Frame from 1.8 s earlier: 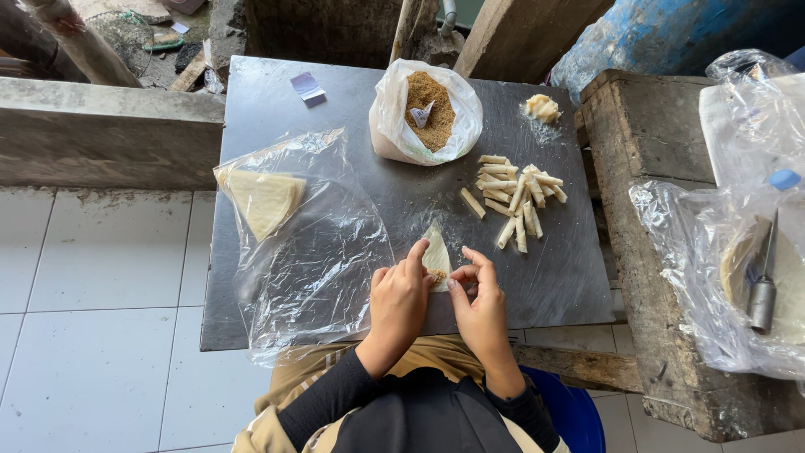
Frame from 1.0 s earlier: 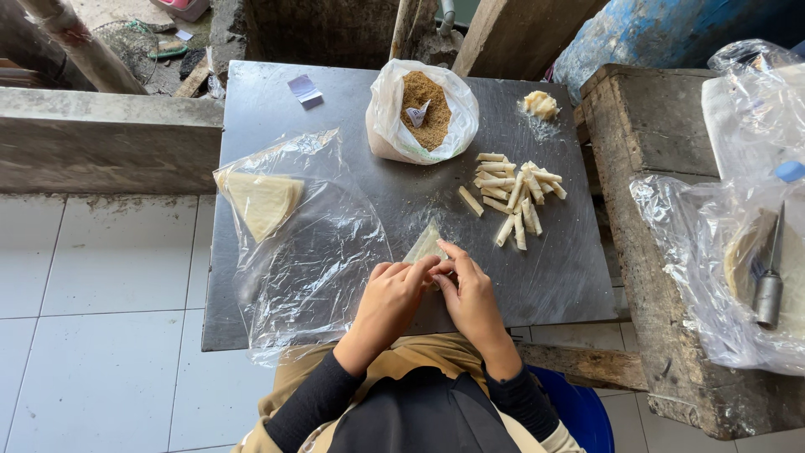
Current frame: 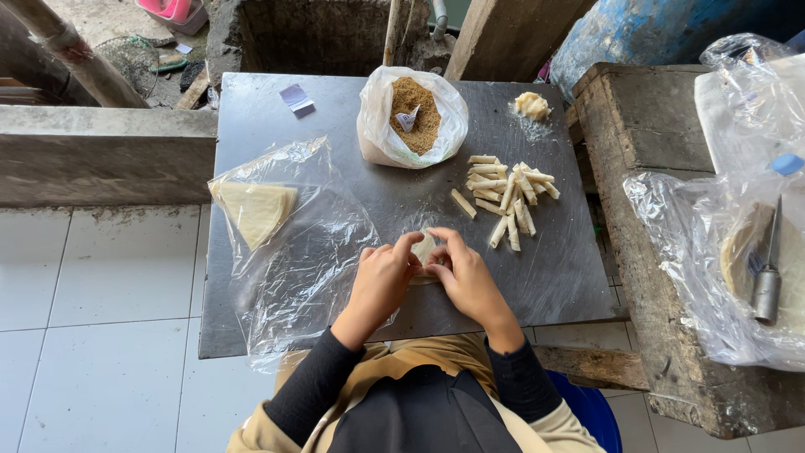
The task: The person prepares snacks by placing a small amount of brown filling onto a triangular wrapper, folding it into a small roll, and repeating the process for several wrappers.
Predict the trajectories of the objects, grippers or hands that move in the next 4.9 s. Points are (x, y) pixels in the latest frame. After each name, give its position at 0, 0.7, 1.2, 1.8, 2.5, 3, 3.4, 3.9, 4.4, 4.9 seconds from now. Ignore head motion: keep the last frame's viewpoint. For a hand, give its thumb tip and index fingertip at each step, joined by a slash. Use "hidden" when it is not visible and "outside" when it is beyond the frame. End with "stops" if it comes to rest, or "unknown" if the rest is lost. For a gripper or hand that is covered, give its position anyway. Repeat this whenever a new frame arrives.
triangular wrapper rolled into a snack: (424, 252) (422, 249) (421, 255) (425, 257) (420, 255) (418, 266) (474, 227) (473, 239) stops
small folded paper scoop: (406, 120) (406, 120) (406, 120) (406, 120) (406, 120) (406, 120) (406, 120) (406, 120) (410, 132) (422, 127)
left hand: (414, 267)/(419, 235) (419, 266)/(417, 240) (416, 265)/(406, 238) (415, 271)/(416, 246) (413, 256)/(399, 224) (402, 275)/(385, 242) (405, 286)/(389, 250) stops
right hand: (430, 266)/(431, 231) (428, 266)/(433, 233) (429, 263)/(441, 234) (431, 267)/(438, 238) (421, 251)/(432, 221) (423, 267)/(417, 240) (474, 224)/(475, 205) (436, 115)/(437, 109) (415, 124)/(424, 107) (426, 124)/(426, 116)

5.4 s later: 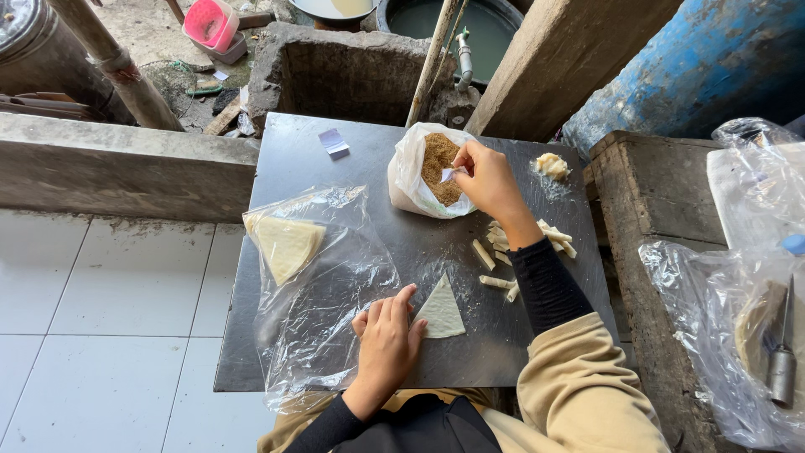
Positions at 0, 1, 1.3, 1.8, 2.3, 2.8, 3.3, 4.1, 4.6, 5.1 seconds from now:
small folded paper scoop: (449, 174) (449, 160) (448, 160) (441, 168) (477, 183) (454, 306) (449, 311) (465, 260) (475, 227) (444, 162)
right hand: (455, 173)/(459, 164) (463, 154)/(455, 137) (462, 151)/(457, 136) (448, 162)/(445, 148) (478, 187)/(482, 167) (459, 300)/(455, 282) (458, 302)/(450, 287) (448, 316)/(436, 302) (490, 224)/(490, 213) (468, 164)/(459, 139)

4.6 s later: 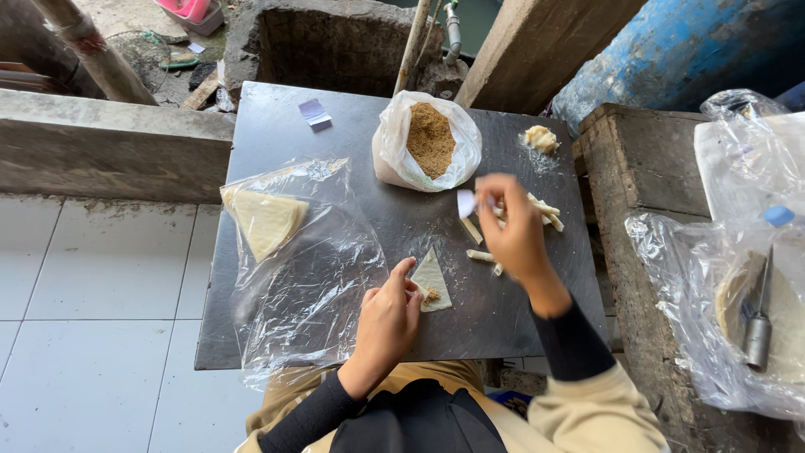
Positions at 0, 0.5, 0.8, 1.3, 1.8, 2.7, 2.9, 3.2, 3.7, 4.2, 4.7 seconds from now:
small folded paper scoop: (467, 203) (434, 133) stops
left hand: (419, 293)/(411, 261) (426, 291)/(415, 260) (430, 291)/(418, 258) (425, 294)/(419, 257) (426, 297)/(419, 256) (420, 302)/(434, 272) (423, 299)/(433, 273) (428, 299)/(432, 265) (423, 295)/(425, 261) (422, 280)/(418, 249) (422, 288)/(417, 260)
right hand: (482, 201)/(483, 189) (460, 139)/(451, 113) (456, 257)/(462, 238) (448, 302)/(456, 274) (449, 301)/(461, 269) (434, 296)/(441, 271) (434, 301)/(446, 268) (436, 294)/(442, 262) (435, 288)/(436, 258) (433, 280)/(439, 253) (437, 288)/(445, 259)

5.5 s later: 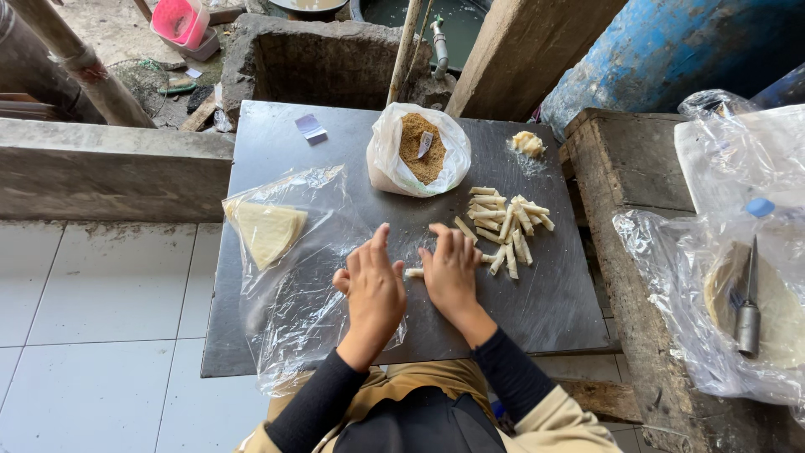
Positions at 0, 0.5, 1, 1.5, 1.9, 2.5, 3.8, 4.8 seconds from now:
triangular wrapper rolled into a snack: (416, 272) (436, 254) stops
pile of rolled snacks: (509, 223) (509, 223) (509, 223) (523, 204) (513, 202) (523, 207) (684, 249) hidden
left hand: (398, 267)/(382, 228) (393, 268)/(386, 231) (443, 234)/(445, 203) (502, 189)/(497, 161) (459, 245)/(507, 175) (494, 229)/(506, 183) (577, 242)/(568, 199) (501, 304)/(533, 291)
right hand: (420, 251)/(434, 226) (482, 214)/(485, 202) (523, 184)/(516, 179) (494, 225)/(522, 181) (481, 238)/(522, 188) (499, 234)/(534, 201) (610, 229)/(603, 203) (604, 320)/(611, 315)

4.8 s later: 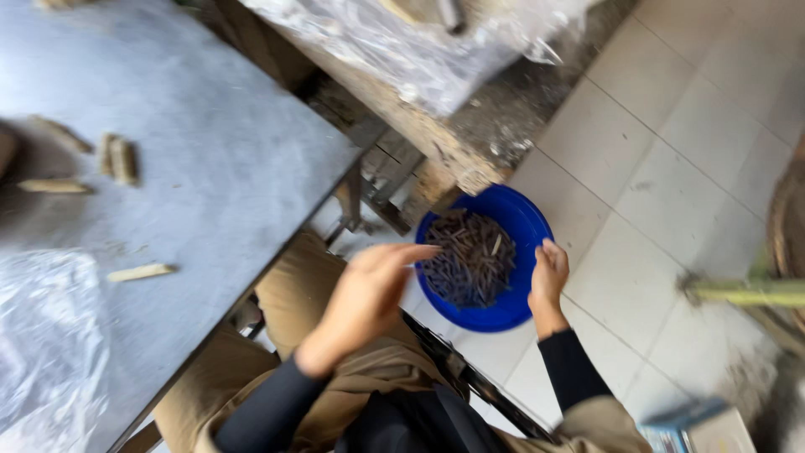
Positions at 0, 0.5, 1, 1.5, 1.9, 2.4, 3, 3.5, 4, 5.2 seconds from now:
small rolled snack: (54, 186) (54, 186) (349, 189) (351, 164) hidden hidden hidden hidden hidden hidden
small bunch of rolled snacks: (118, 159) (118, 159) (389, 157) (371, 155) (500, 292) (530, 416) hidden hidden hidden hidden
left hand: (401, 278)/(424, 253) (314, 235)/(323, 219) (346, 179)/(355, 162) (372, 175)/(352, 135) (520, 322)/(531, 287) (518, 413)/(530, 370) (472, 379)/(476, 355) (463, 371)/(466, 346) (459, 375)/(461, 351) (464, 416)/(474, 384)
right hand: (538, 246)/(544, 238) (420, 200)/(403, 186) (400, 174)/(389, 151) (379, 159)/(371, 140) (511, 283)/(486, 273) (521, 398)/(516, 398) (563, 330)/(585, 312) (627, 353)/(628, 335) (610, 359)/(613, 337) (585, 332)/(600, 318)

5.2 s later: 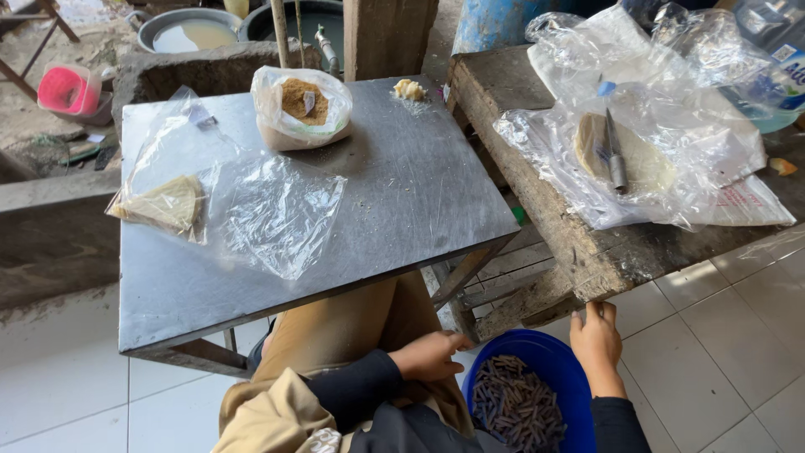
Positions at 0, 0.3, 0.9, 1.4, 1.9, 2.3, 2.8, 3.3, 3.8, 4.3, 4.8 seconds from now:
left hand: (460, 370)/(471, 345) (425, 354)/(432, 336) (401, 334)/(405, 322) (386, 320)/(389, 314) (395, 321)/(398, 318) stops
right hand: (576, 314)/(589, 303) (614, 300)/(606, 304) (602, 313)/(608, 317) (622, 328)/(622, 303) (595, 334)/(618, 304) (624, 322)/(644, 295) (632, 321)/(658, 293) (681, 302)/(671, 301) (653, 292)/(656, 298) (696, 331)/(684, 343) (664, 320)/(654, 336)

